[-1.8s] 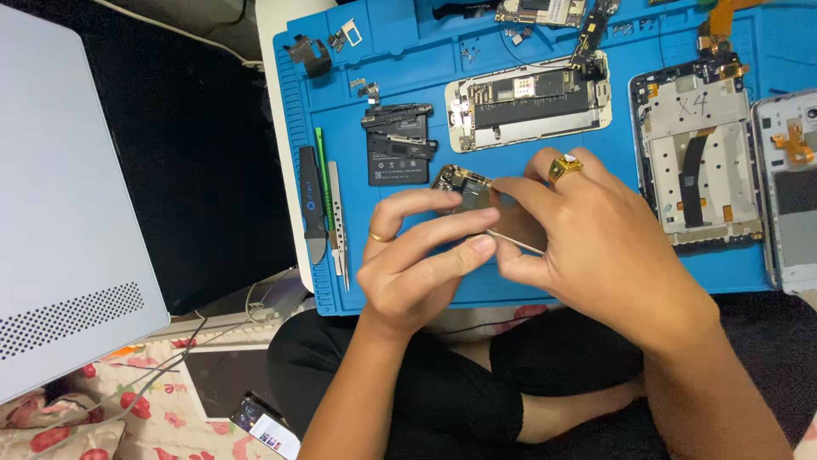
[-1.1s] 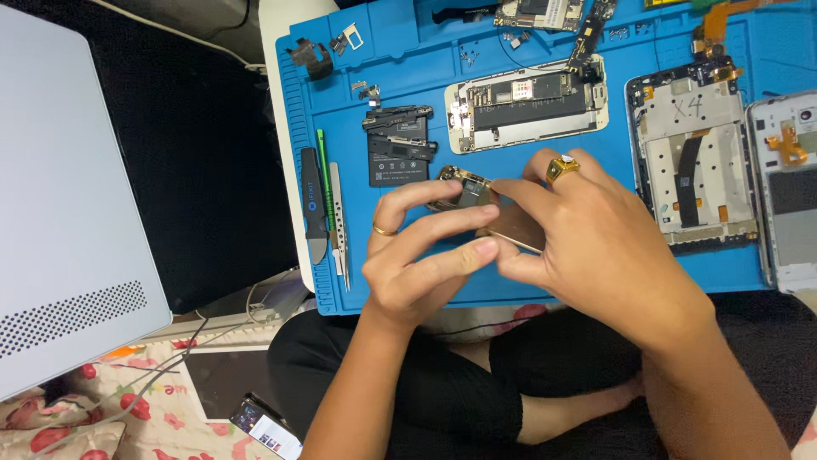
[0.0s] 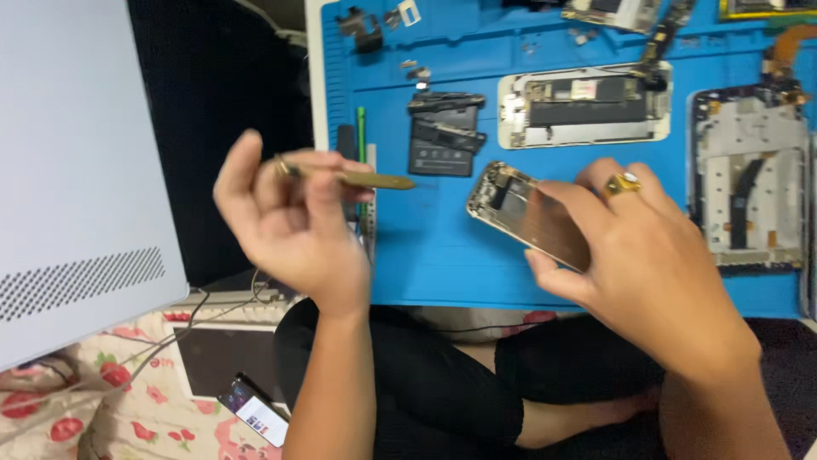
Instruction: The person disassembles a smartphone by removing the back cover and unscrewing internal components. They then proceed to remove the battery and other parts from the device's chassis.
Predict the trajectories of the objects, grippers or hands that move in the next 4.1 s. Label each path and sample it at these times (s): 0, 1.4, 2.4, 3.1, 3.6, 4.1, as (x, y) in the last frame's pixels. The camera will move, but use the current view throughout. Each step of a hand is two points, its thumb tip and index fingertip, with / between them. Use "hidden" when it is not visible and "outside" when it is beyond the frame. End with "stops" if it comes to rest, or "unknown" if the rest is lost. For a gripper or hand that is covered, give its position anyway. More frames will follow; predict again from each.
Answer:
gold phone back housing: (539, 220) (477, 247) (493, 205) (515, 191) (521, 191) (529, 210)
brass precision screwdriver: (347, 176) (354, 150) (402, 181) (419, 185) stops
left hand: (315, 170)/(251, 143) (373, 158)/(356, 128) (382, 169)/(352, 145) (391, 173)/(362, 152) (397, 175)/(365, 154) (395, 180)/(359, 161)
right hand: (537, 258)/(546, 185) (427, 198)/(429, 194) (473, 226)/(492, 204) (478, 218)/(494, 224) (483, 214)/(498, 221) (518, 266)/(553, 173)

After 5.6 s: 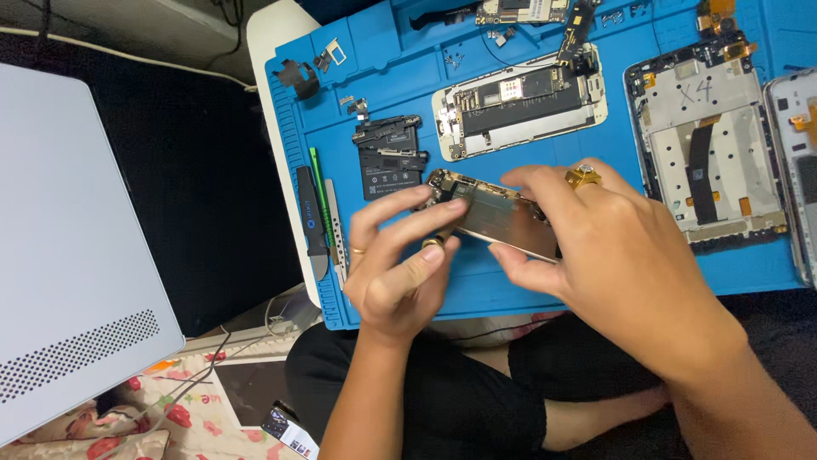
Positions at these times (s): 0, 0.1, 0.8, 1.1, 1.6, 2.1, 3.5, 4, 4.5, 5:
brass precision screwdriver: (446, 227) (447, 227) (455, 228) (456, 227) (457, 232) (450, 230) (313, 194) (306, 204) (325, 199) (331, 198)
left hand: (451, 242)/(437, 253) (453, 241)/(439, 255) (461, 244)/(449, 260) (463, 243)/(450, 263) (472, 251)/(449, 260) (452, 241)/(446, 255) (308, 190)/(302, 177) (303, 201)/(298, 186) (323, 198)/(316, 180) (336, 199)/(326, 183)
right hand: (507, 253)/(520, 188) (506, 253)/(519, 187) (508, 253)/(522, 192) (507, 251)/(522, 191) (507, 252)/(521, 193) (503, 250)/(523, 194) (512, 269)/(495, 179) stops

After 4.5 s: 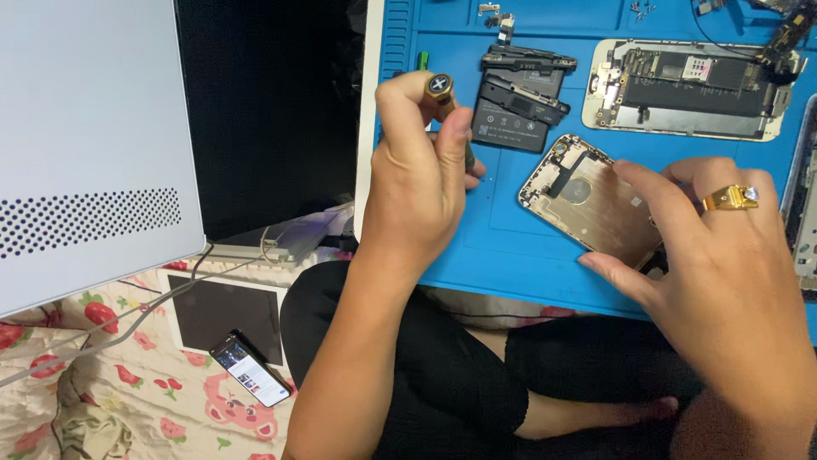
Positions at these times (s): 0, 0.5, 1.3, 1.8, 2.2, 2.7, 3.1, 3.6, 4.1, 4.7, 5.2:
gold phone back housing: (600, 206) (601, 206) (607, 201) (610, 197) (609, 205) (598, 208) (618, 210) (626, 213) stops
brass precision screwdriver: (453, 121) (464, 123) (515, 165) (522, 169) (523, 178) (538, 188) (588, 218) (609, 203) (632, 212) (663, 211) (654, 209)
left hand: (462, 119)/(445, 93) (478, 125)/(460, 102) (483, 146)/(479, 134) (499, 151)/(489, 139) (503, 162)/(483, 151) (532, 184)/(487, 165) (608, 223)/(598, 234) (614, 213)/(605, 230) (626, 228)/(633, 241) (638, 239)/(653, 252) (625, 236)/(643, 252)
right hand: (594, 264)/(629, 167) (594, 270)/(628, 166) (555, 221)/(578, 208) (571, 212)/(581, 218) (547, 236)/(596, 184) (588, 250)/(636, 172) (604, 254)/(646, 182) (602, 253)/(645, 187) (607, 250)/(650, 182) (601, 244)/(650, 183) (598, 246)/(651, 183)

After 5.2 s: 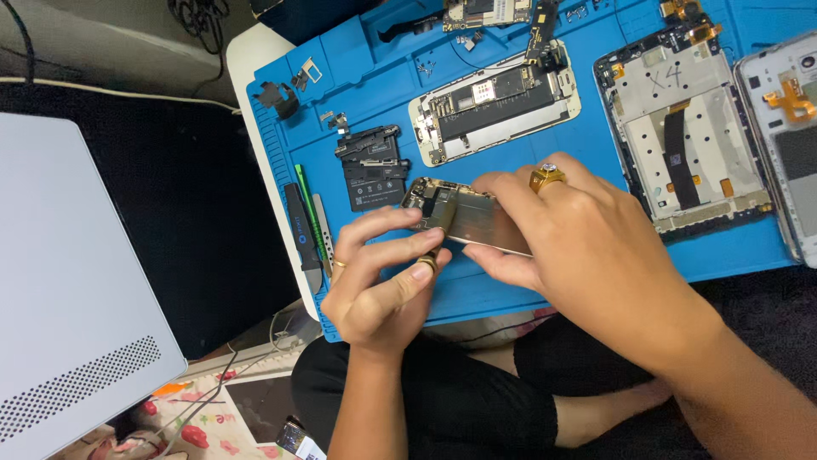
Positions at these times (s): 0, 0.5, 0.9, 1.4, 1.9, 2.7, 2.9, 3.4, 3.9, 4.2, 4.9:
gold phone back housing: (480, 218) (478, 220) (470, 223) (475, 222) (472, 228) (497, 231) (478, 235) (469, 232) (494, 224) (500, 226) (503, 227)
brass precision screwdriver: (438, 230) (433, 236) (335, 262) (329, 261) (319, 270) (250, 248) (247, 246) (263, 177) (276, 124) (282, 98) hidden
left hand: (440, 254)/(425, 271) (444, 257)/(424, 274) (317, 284)/(274, 307) (315, 273)/(273, 293) (297, 276)/(260, 291) (262, 260)/(288, 250) (257, 259)/(286, 248) (226, 263)/(254, 252) (286, 140)/(285, 128) (324, 125)/(324, 121) (331, 110)/(333, 115)
right hand: (476, 254)/(486, 190) (479, 253)/(487, 189) (484, 268)/(476, 180) (484, 269)/(473, 181) (489, 273)/(464, 192) (519, 280)/(481, 199) (466, 284)/(440, 216) (456, 269)/(441, 220) (474, 272)/(447, 222) stops

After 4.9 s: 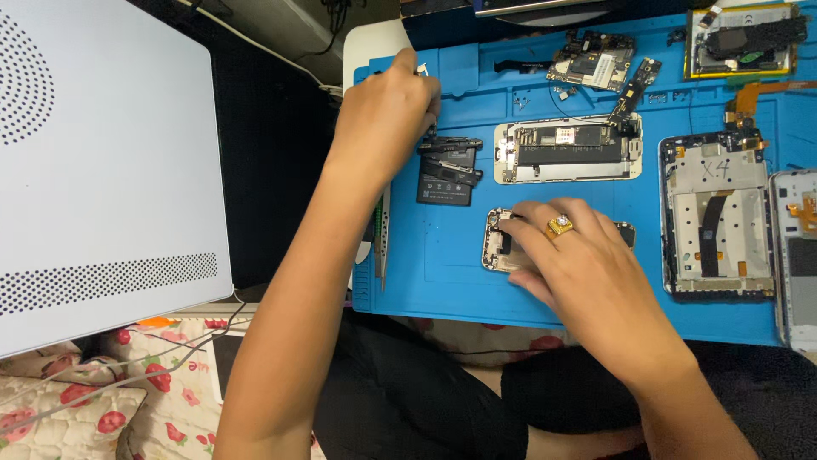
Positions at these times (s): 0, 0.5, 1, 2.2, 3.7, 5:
brass precision screwdriver: hidden hidden hidden hidden (444, 209) (462, 217)
left hand: (422, 106)/(422, 111) (437, 129)/(435, 142) (483, 236)/(483, 246) (456, 215)/(464, 218) (466, 230)/(469, 224) (491, 235)/(490, 227)
right hand: (514, 276)/(506, 228) (514, 282)/(508, 225) (492, 246)/(504, 233) (512, 224)/(511, 221) (502, 225)/(498, 219) (532, 217)/(523, 212)

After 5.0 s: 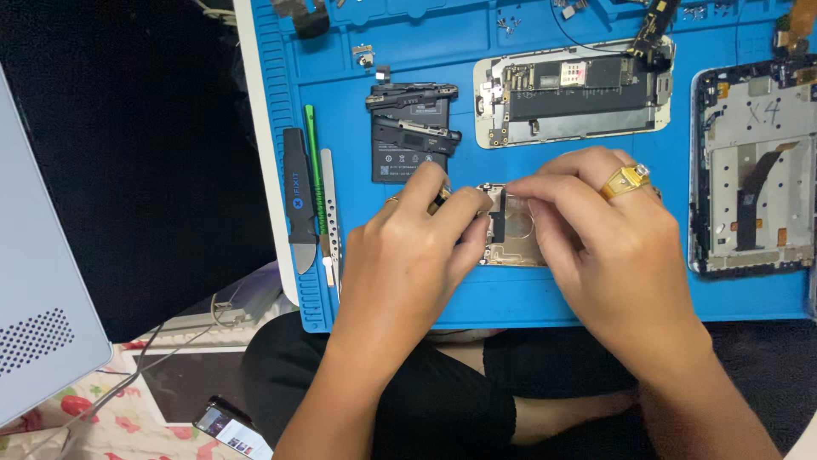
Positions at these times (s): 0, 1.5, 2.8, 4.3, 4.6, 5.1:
gold phone back housing: (536, 227) (561, 223) stops
brass precision screwdriver: (437, 199) (420, 221) (429, 213) (414, 214) (418, 210) hidden
small metal bracket: hidden (497, 224) (499, 215) (490, 223) (490, 215) (489, 208)
left hand: (477, 220)/(477, 210) (490, 227)/(492, 187) (487, 230)/(498, 193) (478, 219)/(480, 193) (471, 214)/(480, 187) (438, 197)/(447, 183)
right hand: (532, 193)/(520, 188) (505, 216)/(503, 216) (508, 205)/(514, 205) (483, 236)/(524, 219) (488, 216)/(526, 216) (491, 205)/(506, 202)

